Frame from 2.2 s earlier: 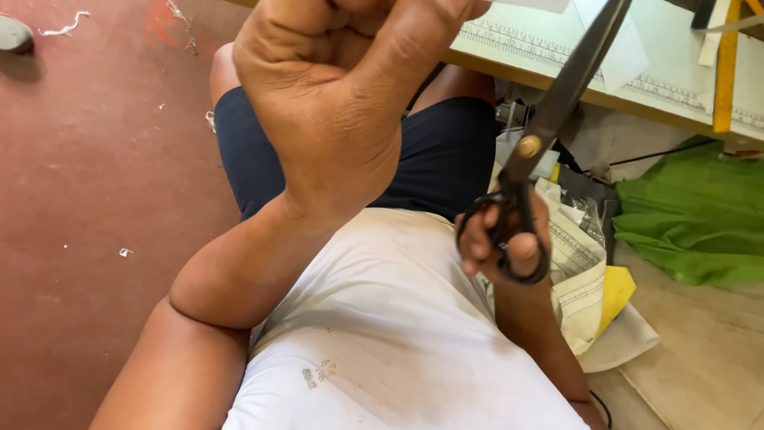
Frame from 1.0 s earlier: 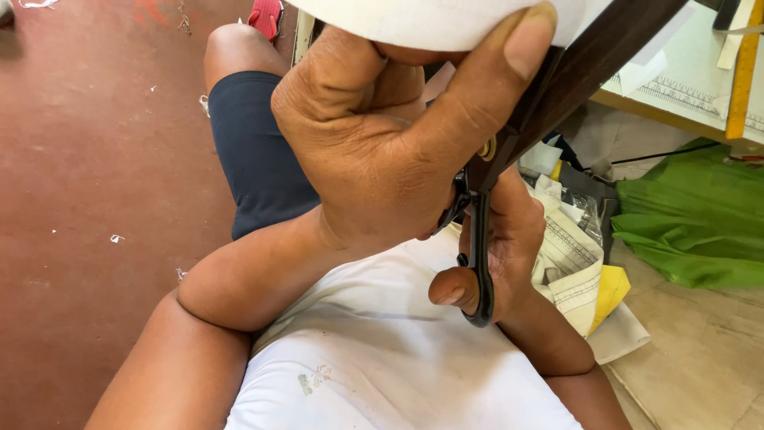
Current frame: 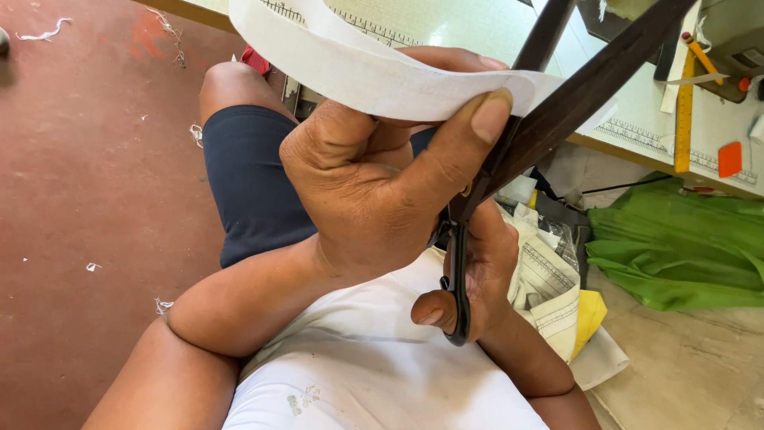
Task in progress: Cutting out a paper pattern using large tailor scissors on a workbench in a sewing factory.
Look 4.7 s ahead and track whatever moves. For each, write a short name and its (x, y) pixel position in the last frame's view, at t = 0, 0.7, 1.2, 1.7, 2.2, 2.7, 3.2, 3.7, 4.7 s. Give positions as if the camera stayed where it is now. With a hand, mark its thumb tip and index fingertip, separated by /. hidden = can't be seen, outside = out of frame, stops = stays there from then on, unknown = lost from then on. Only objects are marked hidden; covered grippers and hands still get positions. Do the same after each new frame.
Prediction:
large black tailor scissors: (480, 185) (479, 189) (479, 196) (479, 199) (484, 210) (485, 214) (486, 216) (492, 223) (507, 225)
narrow white pattern strip: (382, 81) (383, 79) (434, 91) (443, 93) (451, 88) (450, 84) (447, 79) (457, 77) (456, 68)
left hand: (491, 109)/(472, 105) (492, 111)/(463, 84) (482, 98)/(449, 79) (483, 99)/(445, 84) (506, 116)/(467, 103) (499, 116)/(447, 131) (497, 115)/(429, 135) (501, 118)/(412, 141) (510, 119)/(470, 118)
right hand: (429, 312)/(434, 195) (433, 316)/(440, 233) (433, 316)/(445, 239) (435, 318)/(448, 247) (444, 327)/(456, 239) (449, 330)/(460, 246) (450, 329)/(463, 245) (462, 331)/(473, 266) (485, 344)/(488, 286)

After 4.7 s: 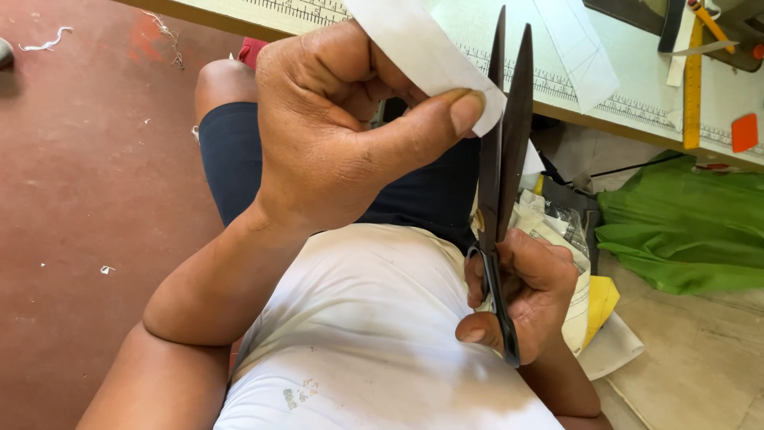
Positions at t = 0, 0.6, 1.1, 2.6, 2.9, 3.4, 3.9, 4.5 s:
large black tailor scissors: (492, 213) (490, 215) (491, 216) (490, 221) (490, 222) (489, 216) (622, 153) (684, 201)
narrow white pattern strip: (418, 50) (410, 47) (413, 50) (421, 63) (423, 67) (425, 63) (502, 127) hidden
left hand: (477, 101)/(438, 102) (471, 111)/(436, 110) (467, 113)/(435, 109) (460, 128)/(419, 127) (455, 135)/(406, 127) (454, 130)/(420, 118) (433, 205)/(418, 200) unknown
right hand: (468, 336)/(477, 276) (464, 333)/(486, 284) (464, 329)/(502, 293) (471, 327)/(497, 295) (471, 327)/(500, 291) (472, 322)/(499, 288) (561, 226)/(568, 225) (615, 239)/(610, 244)

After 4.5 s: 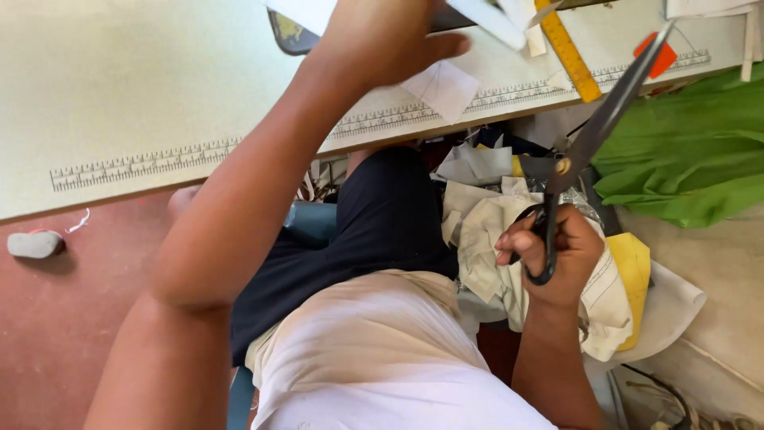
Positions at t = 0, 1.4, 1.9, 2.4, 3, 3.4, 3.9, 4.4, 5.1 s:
large black tailor scissors: (566, 167) (349, 231) (285, 289) (300, 279) (315, 276) (324, 275) (327, 274) (323, 280) (340, 267)
wide white pattern piece with pencil lines: (432, 81) (148, 116) (107, 174) (175, 185) (189, 192) (206, 191) (209, 197) (212, 195) (212, 191)
right hand: (514, 230)/(524, 232) (361, 322)/(369, 291) (305, 419)/(322, 327) (307, 412)/(330, 310) (320, 402)/(333, 299) (329, 396)/(339, 292) (328, 405)/(337, 280) (342, 388)/(335, 281) (337, 370)/(364, 292)

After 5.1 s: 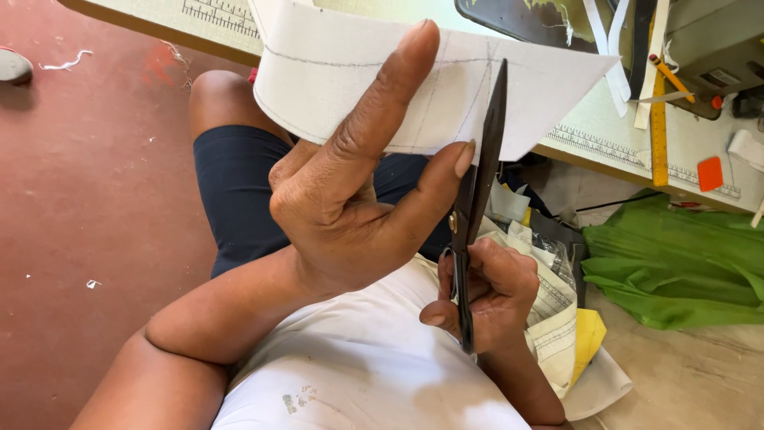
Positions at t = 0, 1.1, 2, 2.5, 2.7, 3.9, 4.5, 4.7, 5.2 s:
large black tailor scissors: (462, 222) (459, 227) (445, 249) (445, 247) (444, 247) (447, 239) stops
wide white pattern piece with pencil lines: (432, 90) (389, 59) (405, 124) (406, 124) (405, 124) (413, 109) (408, 93) (416, 96) (421, 96)
left hand: (459, 126)/(411, 50) (407, 110)/(423, 36) (401, 169)/(464, 73) (400, 164)/(463, 68) (399, 161)/(464, 68) (397, 186)/(470, 28) (409, 120)/outside (420, 138)/outside (421, 150)/outside
right hand: (426, 316)/(468, 255) (443, 321)/(452, 292) (438, 350)/(446, 306) (436, 347)/(430, 272) (435, 345)/(435, 288) (423, 336)/(451, 299) (420, 333)/(444, 302) (420, 333)/(451, 299) (414, 327)/(450, 295)

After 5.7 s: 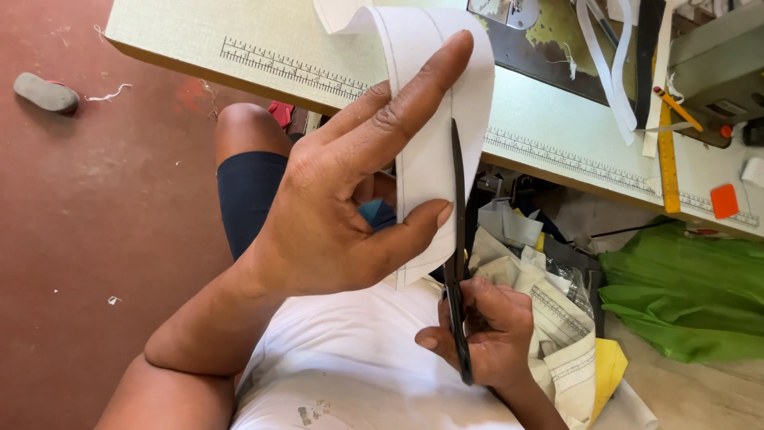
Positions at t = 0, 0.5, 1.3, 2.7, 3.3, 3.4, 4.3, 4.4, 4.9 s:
large black tailor scissors: (455, 263) (452, 300) (458, 317) (456, 326) (462, 334) (461, 337) stops
wide white pattern piece with pencil lines: (439, 131) (418, 132) (442, 142) (433, 144) (436, 138) (427, 138) (435, 146) (439, 147) (435, 160)
left hand: (444, 199)/(441, 50) (421, 168)/(414, 38) (446, 201)/(435, 46) (428, 172)/(419, 45) (441, 193)/(441, 60) (425, 166)/(433, 65) (434, 181)/(435, 53) (436, 187)/(442, 56) (456, 193)/(440, 49)
right hand: (422, 343)/(448, 320) (420, 348)/(448, 324) (423, 343)/(437, 303) (417, 334)/(443, 315) (423, 332)/(455, 322) (421, 335)/(451, 317) (419, 335)/(454, 327) (424, 340)/(456, 326) (421, 337)/(468, 338)

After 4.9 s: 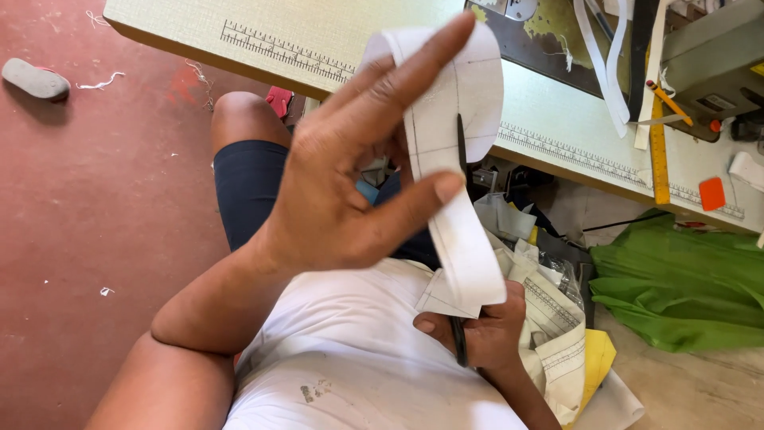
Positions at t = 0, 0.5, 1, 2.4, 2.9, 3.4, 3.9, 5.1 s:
large black tailor scissors: (457, 325) (472, 182) (482, 170) (470, 160) (470, 160) (476, 184) (470, 170) (482, 156)
wide white pattern piece with pencil lines: (439, 137) (447, 146) (464, 157) (446, 150) (449, 152) (454, 153) (449, 155) (466, 152)
left hand: (459, 170)/(446, 27) (439, 165)/(453, 51) (461, 179)/(475, 68) (451, 149)/(423, 30) (455, 159)/(428, 31) (454, 157)/(442, 52) (449, 152)/(424, 38) (461, 153)/(442, 56)
right hand: (419, 321)/(465, 323) (422, 327)/(445, 291) (421, 312)/(444, 273) (436, 301)/(441, 271) (437, 307)/(439, 283) (440, 296)/(447, 291) (440, 256)/(443, 254) (451, 233)/(451, 231)

